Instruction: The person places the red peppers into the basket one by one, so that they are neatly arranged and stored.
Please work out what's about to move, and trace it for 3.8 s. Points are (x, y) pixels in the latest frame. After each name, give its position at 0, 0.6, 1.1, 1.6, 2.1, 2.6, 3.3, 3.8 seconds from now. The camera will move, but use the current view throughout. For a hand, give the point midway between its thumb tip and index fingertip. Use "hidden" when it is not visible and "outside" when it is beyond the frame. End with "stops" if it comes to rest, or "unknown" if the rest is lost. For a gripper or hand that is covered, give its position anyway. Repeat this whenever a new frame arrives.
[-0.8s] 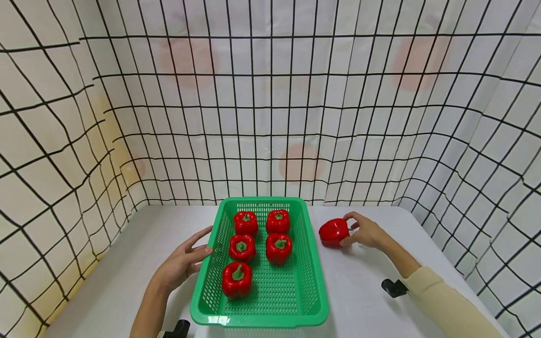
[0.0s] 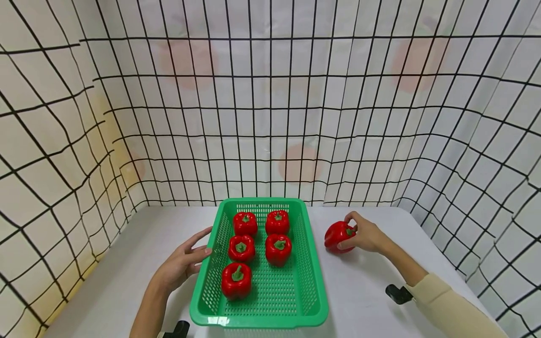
red bell pepper: (340, 237) (340, 238) (337, 241) (339, 239) (337, 229) (330, 218) (303, 227) (285, 252)
right hand: (345, 235) (341, 236) (338, 239) (341, 236) (340, 227) (333, 216) (303, 226) (286, 249)

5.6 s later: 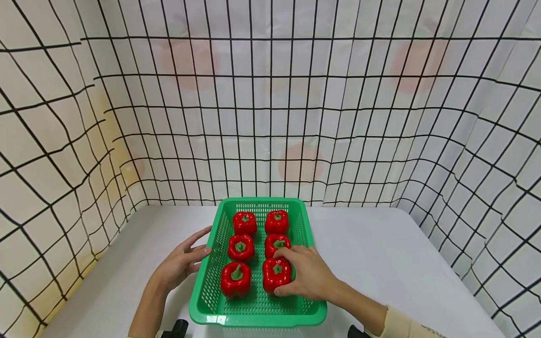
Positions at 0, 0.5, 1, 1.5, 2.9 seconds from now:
right hand: (277, 273) (277, 273) (277, 272) (276, 271) (331, 227)

